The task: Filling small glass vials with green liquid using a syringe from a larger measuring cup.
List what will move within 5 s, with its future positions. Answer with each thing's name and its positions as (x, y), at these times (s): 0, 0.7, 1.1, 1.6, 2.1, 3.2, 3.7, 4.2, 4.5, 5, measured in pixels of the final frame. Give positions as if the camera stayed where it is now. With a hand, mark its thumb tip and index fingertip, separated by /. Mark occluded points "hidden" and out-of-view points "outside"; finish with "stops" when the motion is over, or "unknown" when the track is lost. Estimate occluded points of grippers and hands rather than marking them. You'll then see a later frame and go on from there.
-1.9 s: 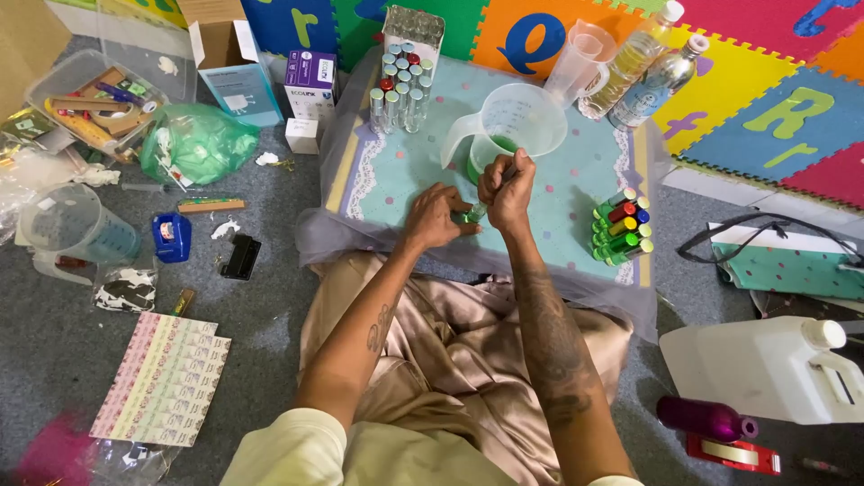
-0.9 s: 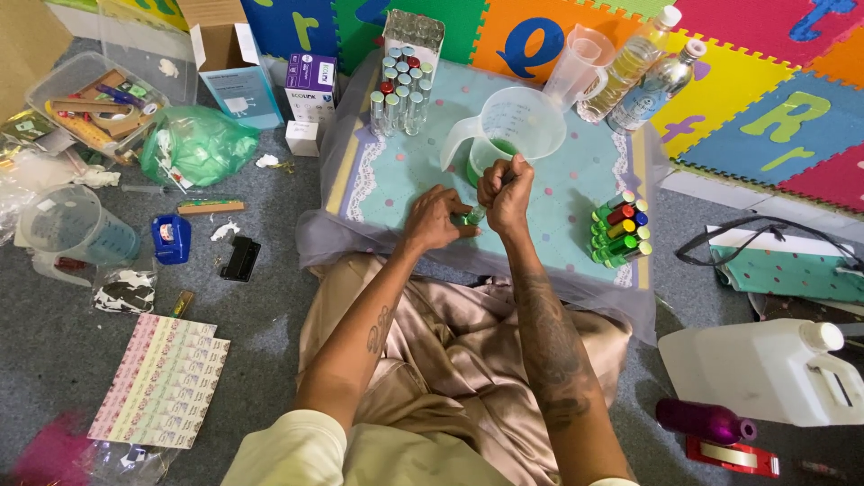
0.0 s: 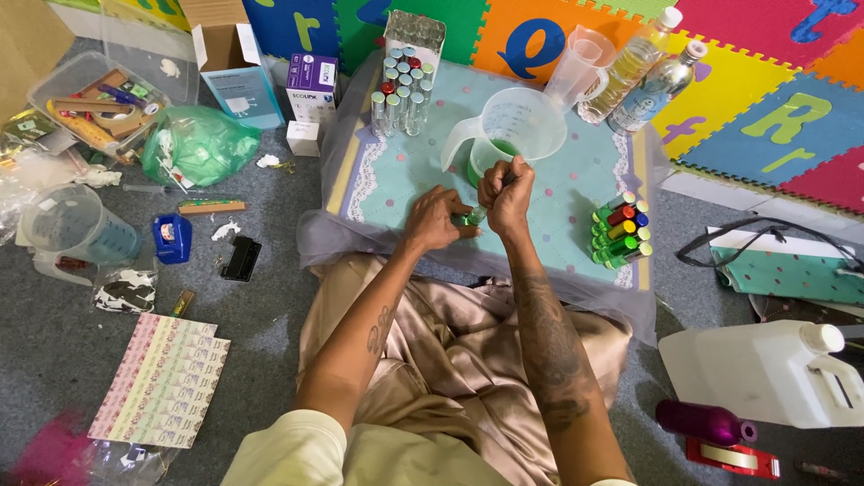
left hand: (478, 229)/(471, 214) (467, 227)/(468, 214) (475, 227)/(471, 213) (462, 228)/(468, 213) stops

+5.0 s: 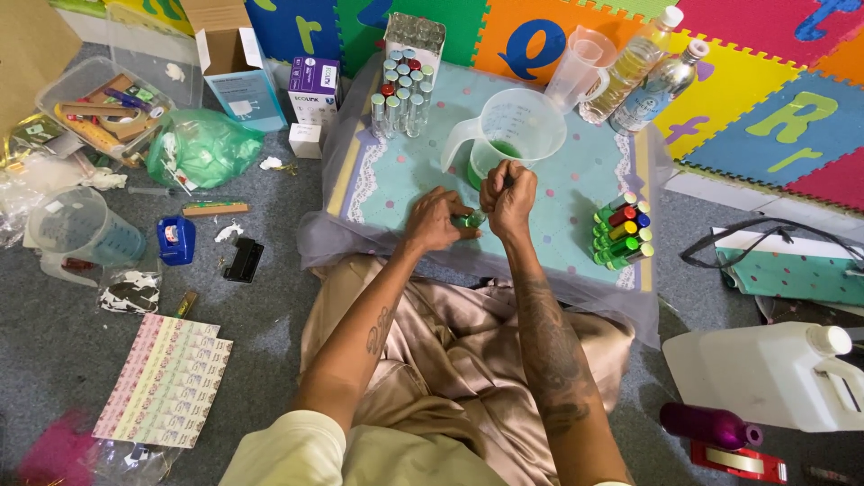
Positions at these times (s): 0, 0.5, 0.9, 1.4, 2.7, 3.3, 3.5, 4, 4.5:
clear plastic syringe: (487, 205) (488, 204) (496, 191) (496, 191) (511, 134) (504, 139) (504, 141) (505, 140) (508, 134)
left hand: (463, 232)/(473, 216) (465, 233)/(470, 215) (467, 231)/(473, 214) (462, 231)/(464, 215) (478, 122)/(472, 110) (497, 123)/(492, 128) stops
right hand: (511, 162)/(501, 186) (506, 164)/(494, 179) (506, 167)/(502, 164) (507, 163)/(502, 162) (511, 137)/(508, 121) (513, 138)/(509, 129) (513, 138)/(510, 131) (515, 138)/(513, 132) (518, 129)/(517, 127)

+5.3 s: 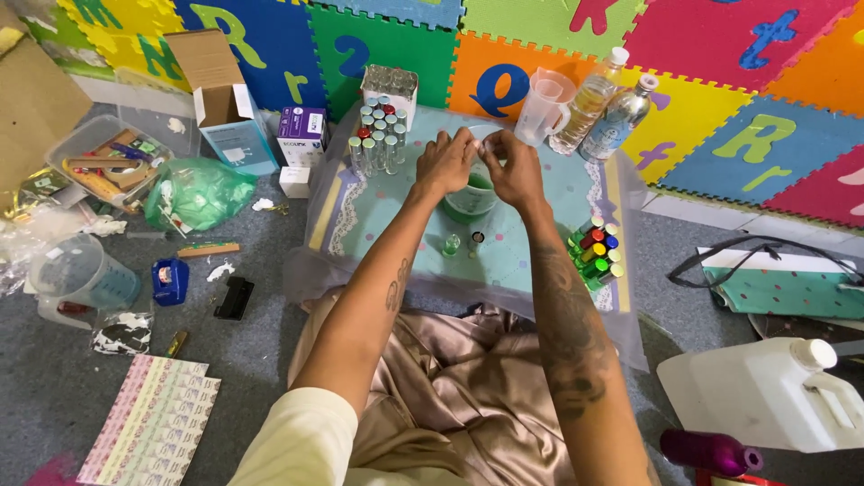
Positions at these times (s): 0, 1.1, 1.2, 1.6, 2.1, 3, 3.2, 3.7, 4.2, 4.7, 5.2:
clear plastic syringe: (478, 147) (504, 203) (495, 209) (475, 228) (465, 230) stops
left hand: (473, 142)/(467, 149) (459, 263)/(447, 233) (458, 260)/(447, 237) (456, 262)/(446, 246) (458, 263)/(446, 246) (435, 258)/(447, 244) stops
right hand: (483, 145)/(485, 144) (555, 166)/(517, 186) (552, 176)/(513, 203) (523, 184)/(499, 214) (506, 186)/(491, 214) (488, 184)/(479, 216) stops

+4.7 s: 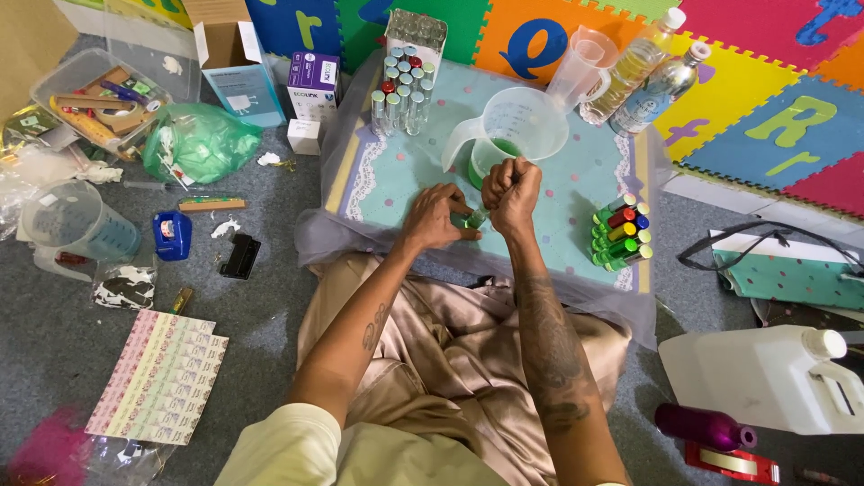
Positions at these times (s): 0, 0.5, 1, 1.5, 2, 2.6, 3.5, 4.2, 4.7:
clear plastic syringe: (489, 207) (488, 207) (487, 207) (487, 207) (486, 207) (488, 206) (497, 193) (498, 191) (502, 186)
right hand: (520, 158)/(510, 185) (519, 158)/(510, 185) (519, 157)/(510, 185) (517, 159)/(509, 185) (516, 160)/(509, 185) (514, 160)/(506, 185) (507, 167)/(497, 163) (506, 167)/(498, 163) (511, 166)/(505, 159)

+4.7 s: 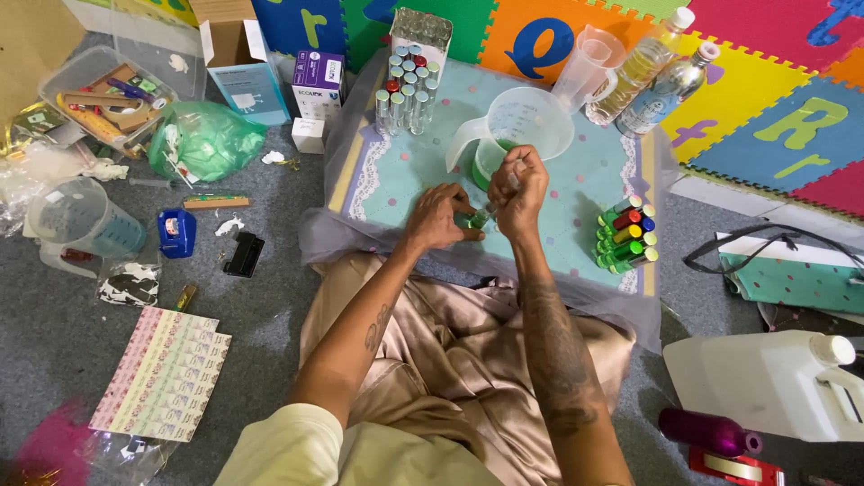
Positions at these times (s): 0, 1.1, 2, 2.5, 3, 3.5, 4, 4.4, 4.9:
clear plastic syringe: (506, 186) (509, 137) (508, 135) (529, 125) (557, 124) (528, 180) (504, 204) (498, 204) (490, 210)
left hand: (467, 229)/(474, 213) (499, 121)/(496, 102) (505, 133)/(504, 123) (430, 161)/(435, 161) (478, 227)/(467, 204) (480, 238)/(472, 217) (469, 240)/(472, 219) (478, 238)/(476, 217) (467, 236)/(475, 217)
right hand: (515, 166)/(509, 159) (508, 141)/(506, 127) (520, 134)/(519, 128) (549, 104)/(550, 94) (598, 109)/(588, 107) (573, 150)/(536, 163) (549, 162)/(530, 198) (531, 162)/(518, 197) (521, 162)/(511, 197)

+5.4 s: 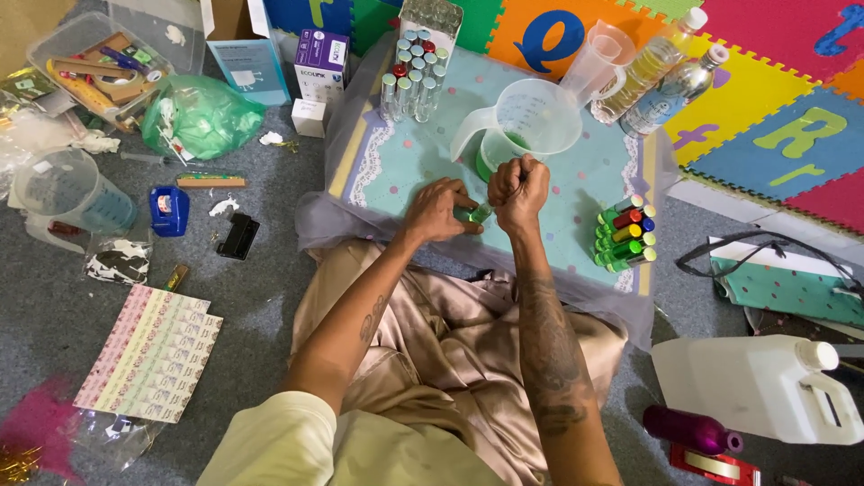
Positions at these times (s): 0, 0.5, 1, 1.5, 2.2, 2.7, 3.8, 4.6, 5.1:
clear plastic syringe: (493, 203) (494, 201) (493, 199) (518, 193) (562, 223) (551, 235) (533, 225) (530, 218) (530, 218)
small shiny vial cap: (508, 207) (508, 207) (508, 207) (508, 207) (508, 207) (508, 207) (508, 207) (504, 202) (543, 196)
left hand: (467, 229)/(475, 204) (467, 229)/(471, 207) (468, 227)/(471, 207) (479, 228)/(474, 210) (481, 228)/(467, 210) (480, 228)/(469, 210) (481, 233)/(475, 202) (485, 225)/(472, 205) (486, 221)/(472, 204)
right hand: (526, 157)/(517, 187) (527, 157)/(518, 187) (528, 153)/(512, 180) (543, 176)/(523, 175) (604, 213)/(584, 201) (548, 227)/(554, 218) (514, 235)/(524, 216) (497, 209)/(510, 204) (537, 197)/(549, 192)

